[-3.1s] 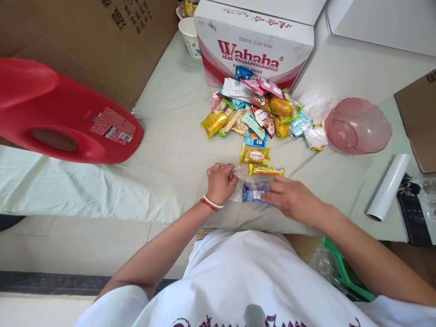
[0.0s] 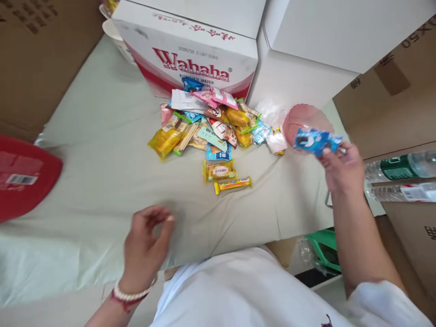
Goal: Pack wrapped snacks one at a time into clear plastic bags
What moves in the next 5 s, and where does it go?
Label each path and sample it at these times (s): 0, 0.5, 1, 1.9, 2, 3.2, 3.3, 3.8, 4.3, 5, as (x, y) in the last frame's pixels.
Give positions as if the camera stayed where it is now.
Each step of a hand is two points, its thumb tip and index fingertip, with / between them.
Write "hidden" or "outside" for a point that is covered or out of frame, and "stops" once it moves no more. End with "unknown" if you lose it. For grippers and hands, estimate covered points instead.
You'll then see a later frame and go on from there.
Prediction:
blue snack packet: (319, 142) (299, 127) (303, 129) stops
clear plastic bag: (322, 143) (300, 128) (303, 130) stops
clear plastic bag: (276, 143) (276, 143) (276, 143) (256, 190) (256, 190) (258, 195) (254, 197) (284, 187) (273, 176) (267, 159)
left hand: (174, 216)/(162, 209) (171, 232)/(171, 227) (171, 233)/(172, 230) (246, 197)/(249, 188) (243, 197)/(245, 198) (229, 206)/(235, 169) (239, 208)/(242, 179) (229, 191)/(236, 192) (221, 172)/(222, 177) (213, 166)/(215, 167)
right hand: (324, 149)/(335, 144) (303, 119)/(305, 125) (298, 142)/(298, 138) (262, 186)/(264, 190) (262, 183)/(263, 190) (274, 199)/(270, 192) (268, 199)/(268, 196) (323, 179)/(326, 177) (319, 177)/(324, 177) (302, 148)/(308, 149)

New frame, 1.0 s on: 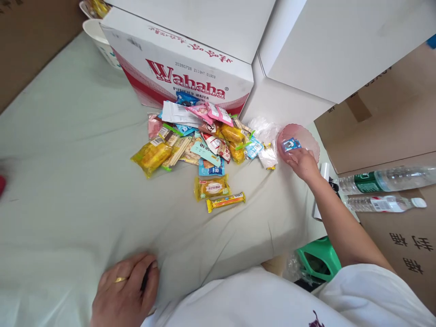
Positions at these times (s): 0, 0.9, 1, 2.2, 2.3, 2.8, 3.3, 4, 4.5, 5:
clear plastic bag: (268, 157) (248, 205) (249, 205) (251, 211) (248, 213) (276, 202) (265, 191) (259, 174) (242, 180) (233, 192)
left hand: (155, 265)/(157, 260) (242, 216)/(244, 206) (239, 216)/(240, 217) (230, 232)/(232, 188) (238, 233)/(239, 198) (229, 215)/(233, 213) (219, 193)/(217, 196) (210, 186)/(210, 185) (212, 188)/(214, 181) (225, 208)/(233, 206)
right hand: (288, 159)/(287, 154) (258, 204)/(258, 207) (257, 201)/(257, 207) (272, 220)/(267, 212) (267, 220)/(266, 217) (315, 197)/(317, 195) (311, 195)/(314, 194) (294, 166)/(299, 167) (263, 188)/(263, 186) (228, 188)/(235, 191)

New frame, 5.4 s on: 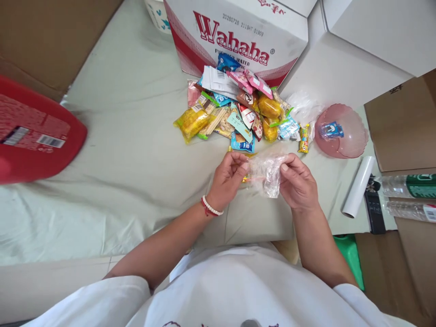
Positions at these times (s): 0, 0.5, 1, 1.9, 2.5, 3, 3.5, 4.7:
clear plastic bag: (266, 174) (260, 165) (262, 169) (273, 171) (263, 180) (271, 176) (278, 170) (279, 175)
left hand: (250, 165)/(247, 164) (256, 177)/(254, 173) (257, 171)/(249, 175) (252, 160)/(258, 175) (258, 174)/(250, 177) (258, 173)/(252, 174) (264, 185)/(261, 182) (263, 185)/(259, 187)
right hand: (279, 164)/(279, 164) (264, 169)/(267, 171) (268, 170)/(267, 175) (282, 180)/(278, 174) (275, 179)/(276, 184) (285, 174)/(285, 181) (292, 168)/(292, 175) (290, 186)/(289, 189)

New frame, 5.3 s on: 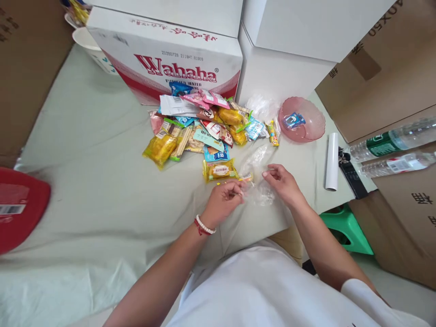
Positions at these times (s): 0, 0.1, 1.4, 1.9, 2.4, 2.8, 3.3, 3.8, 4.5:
clear plastic bag: (258, 179) (260, 175) (243, 203) (249, 192) (246, 196) (257, 194) (257, 202) (253, 203) (269, 207)
left hand: (245, 196)/(243, 199) (247, 203)/(244, 206) (242, 181)/(240, 174) (247, 178)/(240, 179) (240, 174)/(235, 179) (223, 182)/(215, 186) (245, 222)/(248, 201) (220, 232)/(220, 240) (238, 227)/(253, 225)
right hand: (267, 171)/(269, 169) (265, 166)/(267, 169) (254, 171)/(254, 170) (262, 166)/(262, 167) (273, 167)/(270, 169) (288, 172)/(287, 172) (275, 178)/(274, 178) (273, 169)/(276, 167) (277, 173)/(280, 171)

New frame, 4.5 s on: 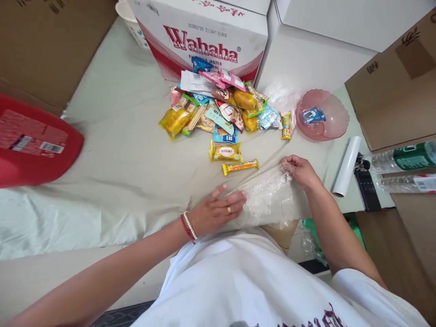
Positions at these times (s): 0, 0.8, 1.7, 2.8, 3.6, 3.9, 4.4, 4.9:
clear plastic bag: (266, 197) (249, 196) (250, 192) (245, 189) (230, 190) stops
yellow wrapped cake: (245, 100) (245, 100) (245, 100) (245, 100) (242, 96) (275, 115) (230, 193) (227, 190)
left hand: (231, 207)/(245, 209) (230, 198)/(230, 189) (231, 198)/(236, 182) (228, 198)/(232, 182) (216, 204)/(215, 181) (222, 214)/(215, 185) (221, 219)/(208, 187) (214, 215)/(202, 185)
right hand: (280, 164)/(284, 163) (260, 207)/(260, 199) (269, 189)/(267, 191) (219, 161)/(209, 154) (243, 102)/(246, 87) (266, 126)/(272, 109) (232, 207)/(223, 185) (240, 191)/(228, 181)

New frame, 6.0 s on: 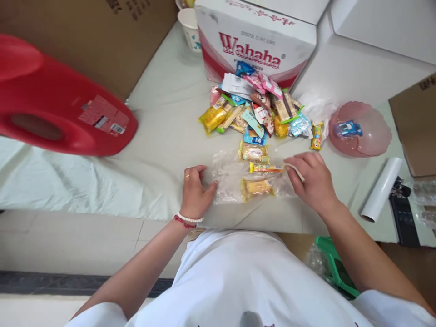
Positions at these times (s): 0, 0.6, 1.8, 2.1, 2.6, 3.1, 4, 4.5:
clear plastic bag: (251, 178) (233, 177) (247, 185) (254, 185) (268, 188) (258, 181) (372, 136) (354, 140)
yellow wrapped cake: (258, 188) (262, 189) (255, 187) (254, 185) (267, 188) (257, 180) (370, 135) (354, 140)
left hand: (215, 180)/(207, 169) (256, 193)/(264, 185) (221, 179)/(219, 179) (234, 181)/(228, 178) (256, 185)/(261, 182) (256, 184)/(246, 179) (260, 185)/(258, 176) (260, 186)/(261, 180)
right hand: (284, 173)/(275, 165) (265, 173)/(257, 169) (269, 204)/(251, 196) (259, 204)/(251, 195) (278, 187)/(272, 184) (269, 184)/(264, 181) (378, 130)/(384, 131) (363, 112)/(361, 115)

